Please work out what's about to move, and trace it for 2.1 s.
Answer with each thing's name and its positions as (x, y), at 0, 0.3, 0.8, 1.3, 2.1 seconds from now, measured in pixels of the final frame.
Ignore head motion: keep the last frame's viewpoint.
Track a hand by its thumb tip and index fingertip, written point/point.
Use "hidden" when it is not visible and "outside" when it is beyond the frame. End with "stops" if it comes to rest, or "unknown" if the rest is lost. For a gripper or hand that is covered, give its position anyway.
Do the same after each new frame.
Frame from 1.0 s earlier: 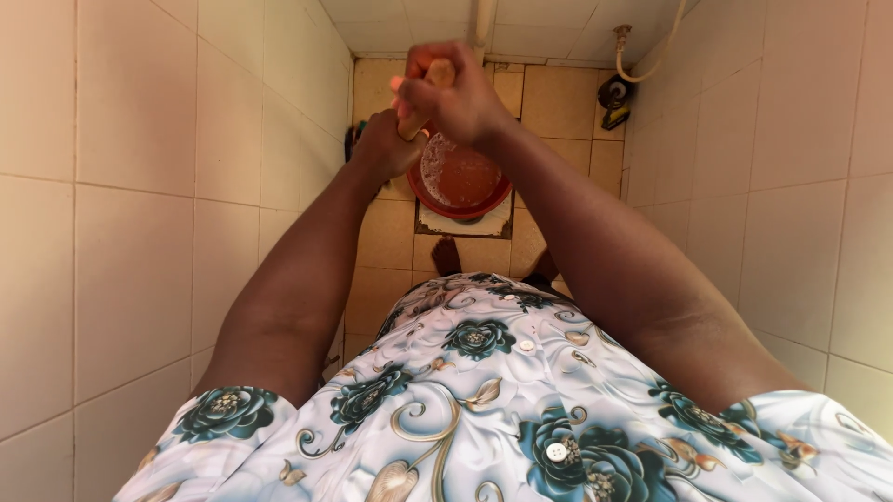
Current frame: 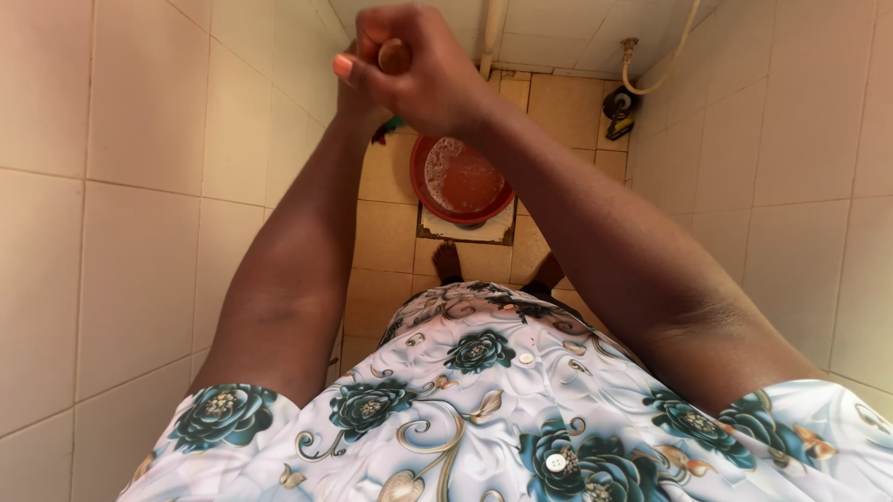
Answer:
mop with wooden handle: (388, 86) (405, 96) (433, 117) (409, 110) (486, 103)
left hand: (406, 54)/(399, 56) (427, 90)/(420, 97) (443, 134)/(432, 140) (423, 85)/(421, 83) (506, 116)/(521, 110)
right hand: (341, 66)/(376, 78) (379, 92)/(409, 101) (440, 63)/(447, 75) (379, 79)/(404, 93) (485, 117)/(503, 123)

